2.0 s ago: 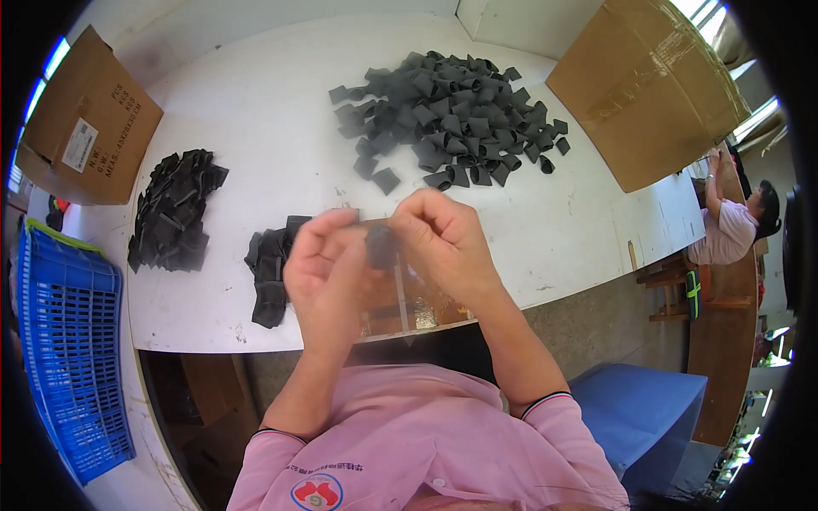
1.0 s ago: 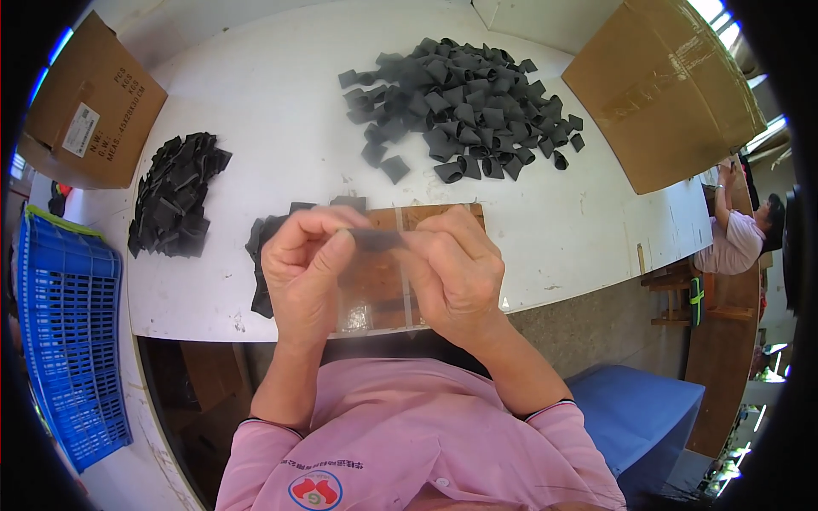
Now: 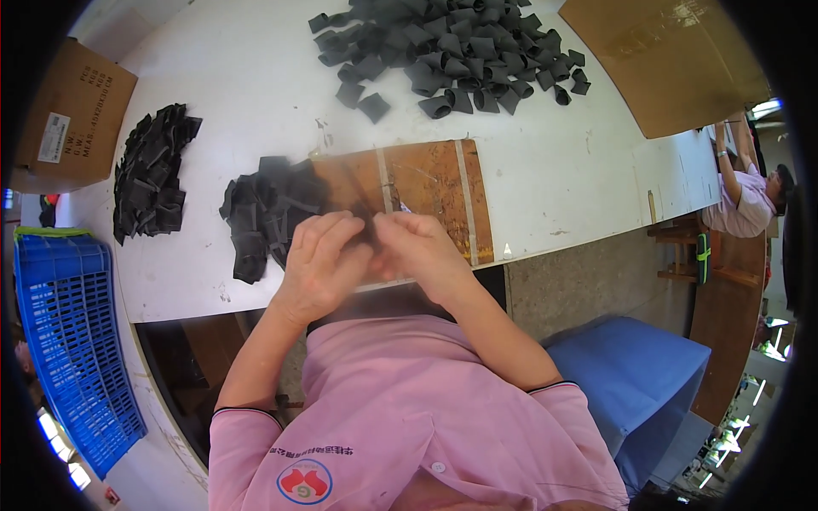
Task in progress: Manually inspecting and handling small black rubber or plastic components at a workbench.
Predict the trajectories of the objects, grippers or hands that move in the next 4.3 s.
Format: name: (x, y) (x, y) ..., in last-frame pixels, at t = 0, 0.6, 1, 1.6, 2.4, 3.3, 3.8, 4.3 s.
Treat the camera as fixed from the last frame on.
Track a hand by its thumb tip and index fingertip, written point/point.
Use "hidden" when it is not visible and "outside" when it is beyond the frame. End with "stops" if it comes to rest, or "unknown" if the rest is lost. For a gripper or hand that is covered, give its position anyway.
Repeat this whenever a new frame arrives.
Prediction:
black fabric loop: (368, 233) (351, 224) (358, 237) (395, 249) (398, 244) (366, 179) (319, 177) (334, 181)
left hand: (352, 254)/(357, 243) (342, 238)/(344, 224) (336, 237)/(331, 227) (388, 258)/(389, 255) (383, 258)/(382, 240) (326, 180)/(317, 143) (289, 180)/(290, 162) (321, 186)/(317, 160)
right hand: (379, 218)/(367, 236) (364, 230)/(357, 239) (379, 237)/(379, 244) (412, 238)/(403, 252) (408, 245)/(411, 241) (373, 153)/(388, 162) (346, 203)/(366, 168) (364, 196)/(376, 180)

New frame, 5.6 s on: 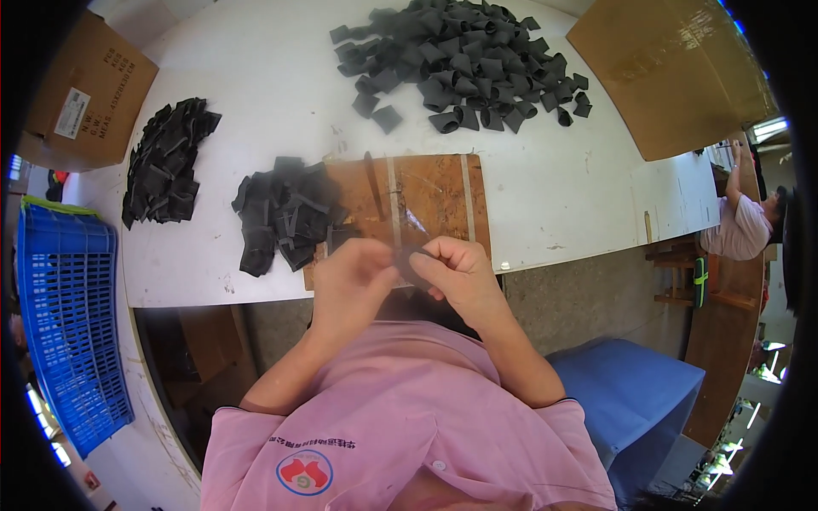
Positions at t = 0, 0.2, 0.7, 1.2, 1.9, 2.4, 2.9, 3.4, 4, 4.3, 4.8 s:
black fabric loop: (409, 263) (434, 225) hidden hidden hidden hidden hidden hidden hidden hidden hidden
black fabric loop: (343, 238) (345, 241) (391, 252) (422, 259) (401, 245) (395, 245) (363, 202) (375, 183) (382, 194) (370, 177) (339, 167)
left hand: (388, 266)/(385, 259) (356, 270)/(347, 256) (371, 274)/(381, 266) (394, 254)/(399, 259) (399, 261)/(398, 264) (382, 253)/(382, 232) (321, 196)/(340, 165) (341, 179)/(349, 161) (360, 189)/(354, 170) (352, 178)/(339, 133) (299, 158)/(312, 155)
right hand: (420, 256)/(420, 271) (448, 207)/(448, 213) (400, 259)/(392, 257) (435, 269)/(436, 248) (410, 272)/(419, 256) (408, 244)/(404, 243) (387, 157)/(393, 187) (387, 152)/(391, 186) (382, 164)/(387, 193) (395, 173)/(398, 158) (362, 204)/(383, 161)

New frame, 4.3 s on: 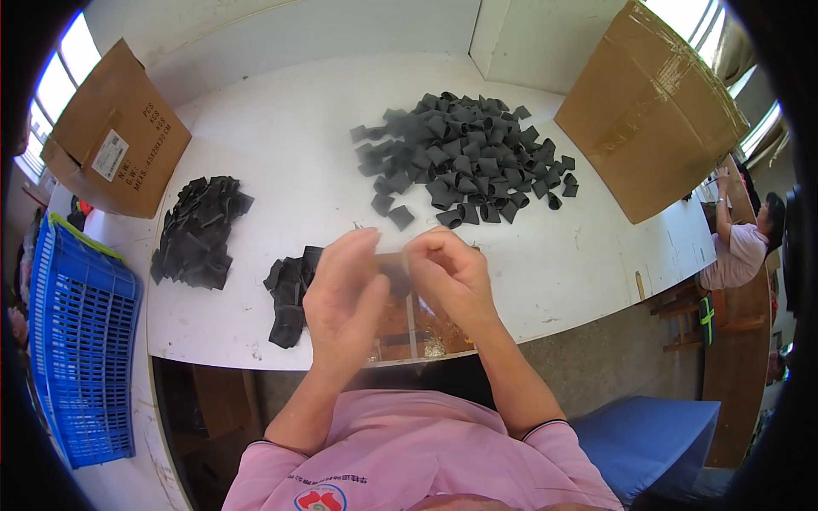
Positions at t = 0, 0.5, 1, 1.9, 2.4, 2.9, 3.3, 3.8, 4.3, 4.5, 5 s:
black fabric loop: (392, 275) (371, 268) (384, 277) hidden hidden (382, 283) (376, 271) (387, 236) hidden hidden hidden
black fabric loop: hidden hidden hidden hidden hidden hidden hidden hidden hidden (361, 289) (412, 317)
left hand: (378, 275)/(370, 241) (341, 259)/(350, 257) (366, 271)/(368, 254) outside unknown
right hand: (410, 271)/(412, 258) (386, 295)/(402, 264) (409, 284)/(412, 276) (494, 388)/(503, 332) unknown

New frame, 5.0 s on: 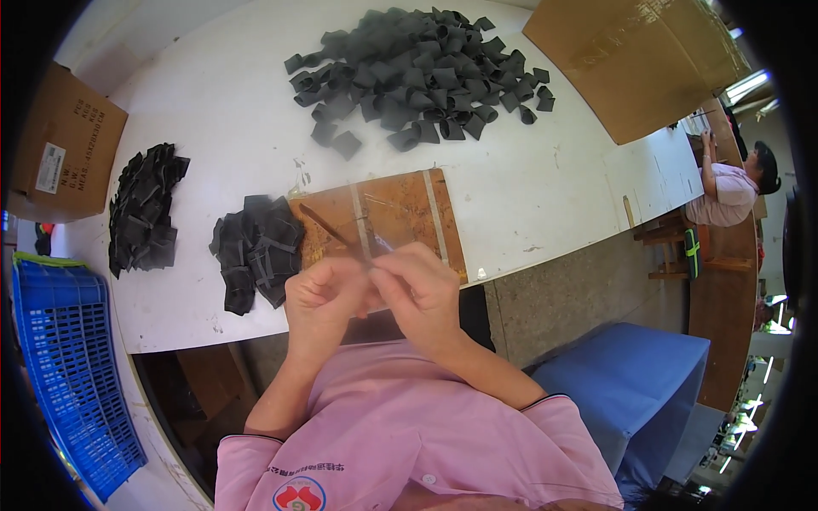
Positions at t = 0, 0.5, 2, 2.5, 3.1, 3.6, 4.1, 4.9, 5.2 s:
black fabric loop: (366, 262) (369, 265) (299, 222) (323, 227) (284, 214) (318, 220) (302, 210) hidden hidden
black fabric loop: hidden hidden hidden hidden hidden hidden hidden (270, 238) (344, 284)
left hand: (362, 275)/(363, 270) (364, 277)/(358, 273) (264, 244)/(287, 188) (292, 231)/(296, 203) (239, 215)/(252, 212) (305, 221)/(305, 192) (302, 216)/(302, 202) (272, 235)/(266, 232) (323, 265)/(328, 259)
right hand: (372, 277)/(378, 263) (386, 273)/(385, 264) (320, 185)/(328, 220) (328, 197)/(330, 223) (300, 237)/(314, 197) (337, 234)/(342, 206) (324, 218)/(343, 214) (378, 234)/(371, 234) (351, 269)/(354, 273)

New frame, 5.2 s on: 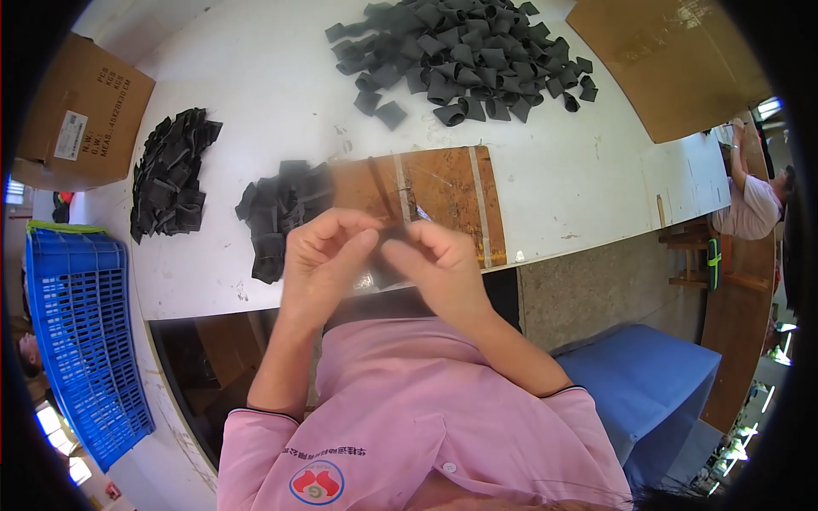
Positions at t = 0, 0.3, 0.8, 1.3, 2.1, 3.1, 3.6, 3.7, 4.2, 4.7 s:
black fabric loop: (387, 255) (424, 250) (420, 256) (411, 254) (393, 243) (380, 191) (354, 175) (352, 180) (357, 191) (392, 121)
left hand: (367, 234)/(373, 229) (393, 246)/(400, 244) (389, 248)/(395, 249) (393, 251)/(393, 249) (379, 235)/(379, 218) (351, 171)/(348, 134) (310, 176)/(321, 166) (316, 182)/(325, 174) (323, 197)/(328, 196) (215, 403)/(181, 362)
right hand: (396, 240)/(398, 245) (435, 228)/(417, 235) (424, 237)/(412, 247) (412, 241)/(408, 244) (400, 235)/(405, 231) (399, 176)/(415, 159) (379, 203)/(398, 170) (382, 198)/(400, 172) (393, 196)/(393, 183) (430, 118)/(418, 128)

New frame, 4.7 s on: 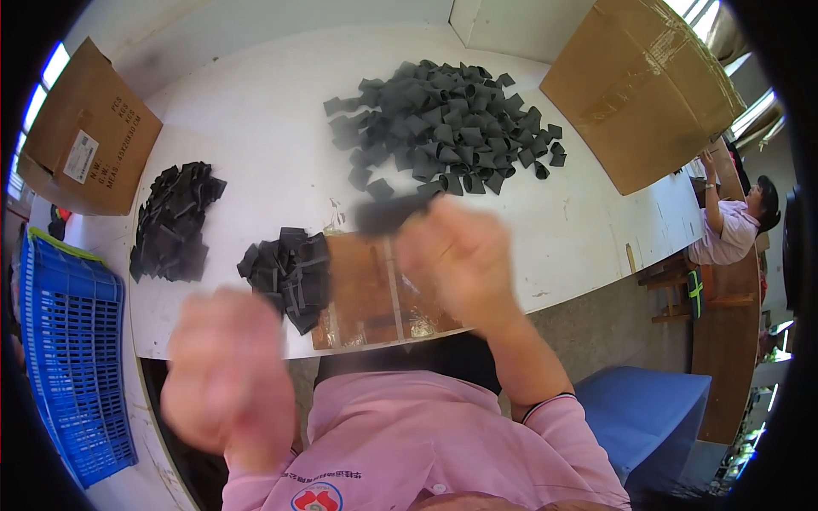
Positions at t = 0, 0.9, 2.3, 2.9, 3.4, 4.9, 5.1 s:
black fabric loop: hidden hidden (430, 324) (414, 308) (405, 285) (374, 257) (380, 256)
left hand: (264, 423)/(253, 388) (297, 305)/(301, 296) (409, 324)/(413, 319) (408, 315)/(407, 311) (389, 296)/(386, 288) (343, 249)/(350, 234) (348, 255)/(356, 240)
right hand: (420, 211)/(410, 217) (424, 277)/(426, 272) (434, 308)/(425, 303) (434, 295)/(446, 278) (419, 295)/(420, 289) (385, 225)/(395, 259) (386, 234)/(396, 262)

